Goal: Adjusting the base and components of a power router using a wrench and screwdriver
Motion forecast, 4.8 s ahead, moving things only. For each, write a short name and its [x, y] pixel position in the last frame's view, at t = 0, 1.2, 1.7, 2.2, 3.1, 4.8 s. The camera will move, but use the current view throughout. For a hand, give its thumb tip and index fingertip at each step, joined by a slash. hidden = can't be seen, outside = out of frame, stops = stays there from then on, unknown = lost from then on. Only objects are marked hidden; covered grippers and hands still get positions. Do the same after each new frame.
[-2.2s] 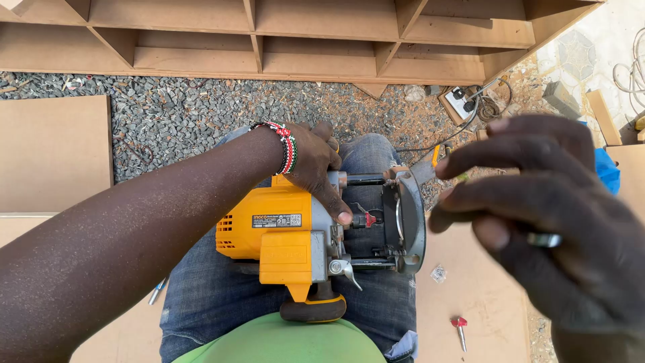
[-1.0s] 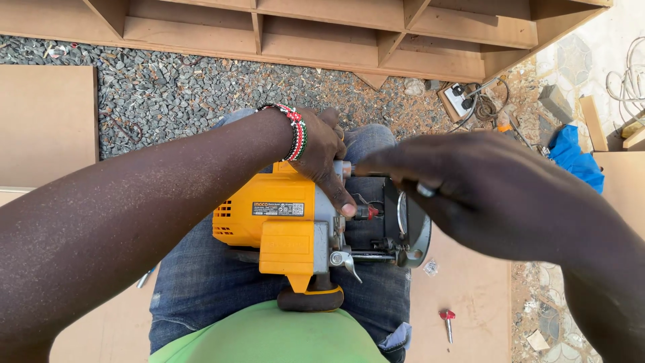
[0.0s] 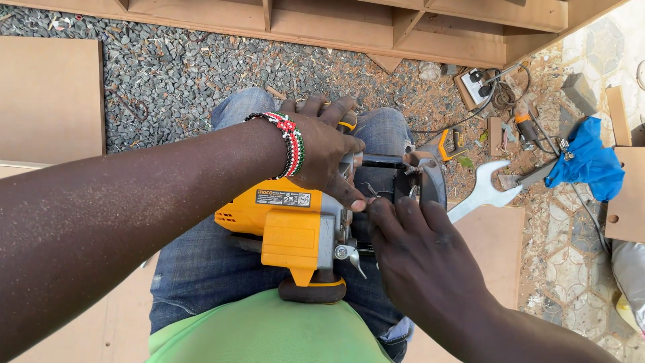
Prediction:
flat steel wrench: [469, 205] [479, 178] [522, 130] [394, 147] [396, 182] [376, 290]
right hand: [392, 246]/[373, 215] [402, 245]/[371, 196] [582, 25]/[488, 93] [373, 94]/[390, 105] [369, 163]/[373, 193] [411, 326]/[435, 322]

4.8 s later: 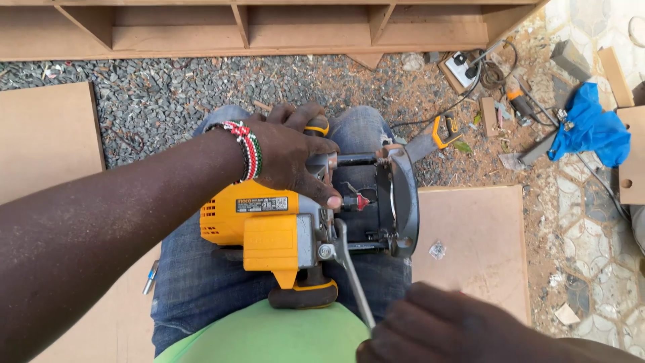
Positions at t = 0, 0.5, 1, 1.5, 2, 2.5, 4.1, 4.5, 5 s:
flat steel wrench: [356, 285] [362, 142] [350, 141] [359, 186] [351, 241] [396, 169] [353, 240] [385, 239] [350, 146]
right hand: [394, 317]/[416, 311] [349, 93]/[362, 130] [327, 93]/[344, 124] [344, 198]/[351, 205] [353, 298]/[361, 306] [418, 157]/[405, 180] [355, 296]/[360, 295] [397, 286]/[395, 288] [332, 121]/[343, 151]

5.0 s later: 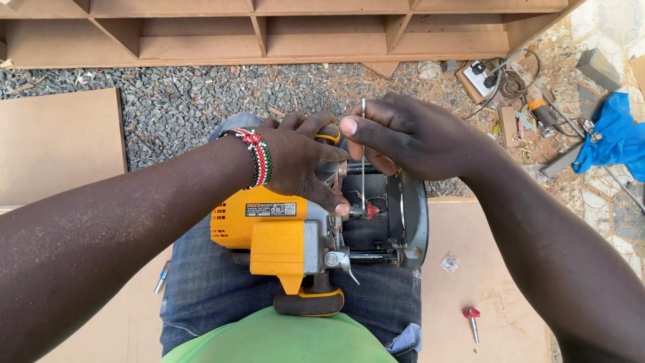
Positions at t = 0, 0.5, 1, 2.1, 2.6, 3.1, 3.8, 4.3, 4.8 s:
flat steel wrench: [364, 156] [367, 244] [599, 247] [368, 260] [369, 334] [443, 200] [460, 202] [471, 203] [472, 241]
small red router bit: [371, 210] [371, 210] [371, 210] [371, 210] [371, 210] [371, 210] [385, 211] [435, 209] [445, 241]
right hand: [347, 132]/[357, 161] [371, 314]/[379, 300] outside/[614, 269] [359, 263]/[374, 256] [363, 314]/[373, 314] [422, 211]/[415, 208] [399, 224]/[394, 219] [446, 214]/[445, 218] [457, 242]/[462, 252]

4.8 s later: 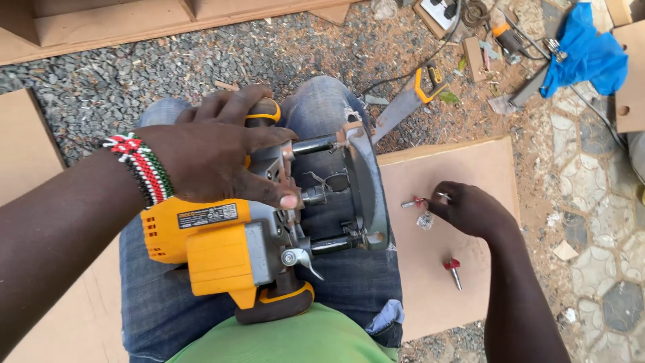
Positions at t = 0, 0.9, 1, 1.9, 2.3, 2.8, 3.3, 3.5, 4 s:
flat steel wrench: [442, 196] [397, 196] [396, 196] [399, 186] hidden hidden hidden hidden [505, 220]
black collet nut: [316, 195] [316, 195] [321, 197] [324, 196] [324, 195] [324, 197] [335, 192] [346, 196] [488, 195]
right hand: [427, 200]/[434, 208] [367, 203]/[342, 220] [362, 202]/[339, 207] [364, 203]/[352, 211] [341, 200]/[333, 195] [343, 208]/[318, 180] [348, 204]/[329, 182] [361, 208]/[342, 189] [502, 209]/[474, 176]

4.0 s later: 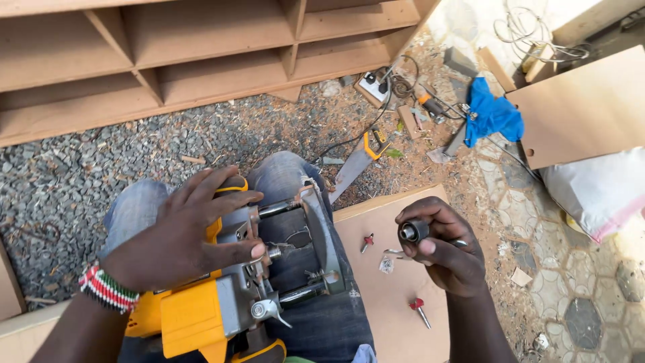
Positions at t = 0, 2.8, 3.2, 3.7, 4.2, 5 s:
yellow plunge router: [227, 282] [258, 246] stops
flat steel wrench: [428, 250] hidden [405, 328] [418, 253] [384, 249] [364, 238]
left hand: [256, 254]/[261, 197] [365, 300]/[349, 303] [370, 361]/[335, 329] [289, 301]/[263, 316] [282, 291]/[264, 308] [296, 309]/[263, 332]
right hand: [424, 241]/[402, 218] [400, 291]/[399, 310] [377, 325]/[388, 343] [419, 258]/[413, 255] [383, 253]/[387, 251] [363, 230]/[372, 236]

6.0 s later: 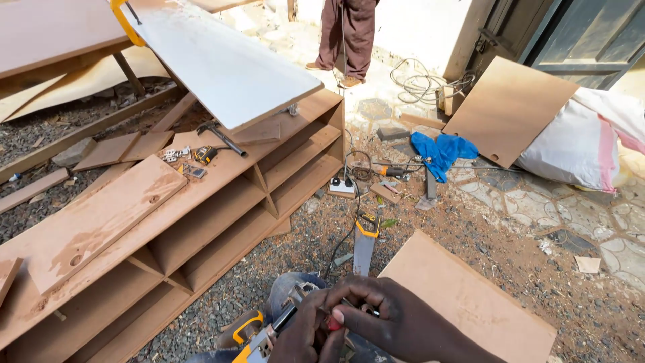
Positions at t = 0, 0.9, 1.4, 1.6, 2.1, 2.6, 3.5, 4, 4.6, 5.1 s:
yellow plunge router: [267, 338] [267, 338] [267, 338] [267, 338] [267, 338] [267, 338] outside outside outside outside
flat steel wrench: [353, 306] hidden hidden hidden hidden hidden [468, 289] [437, 293] [471, 264] [414, 313]
small red router bit: [334, 324] [301, 313] [305, 322] [307, 324] [320, 323] [323, 327] [453, 288] [430, 298] [452, 271] hidden
black collet nut: hidden hidden hidden hidden hidden hidden hidden hidden [487, 245] [407, 272]
left hand: [343, 326]/[340, 291] [318, 300]/[308, 300] [325, 305]/[319, 308] [322, 307]/[320, 312] [329, 317]/[329, 296] [329, 308]/[306, 278] [286, 308]/[293, 309] [274, 303]/[264, 319] [273, 306]/[268, 304] [261, 305]/[258, 294]
right hand: [334, 310]/[326, 313] [339, 322]/[345, 316] [341, 324]/[345, 314] [331, 324]/[340, 325] [333, 314]/[340, 314] [323, 324]/[314, 320] [452, 288]/[454, 292] [449, 306]/[427, 296] [483, 229]/[461, 210] [414, 283]/[405, 265]

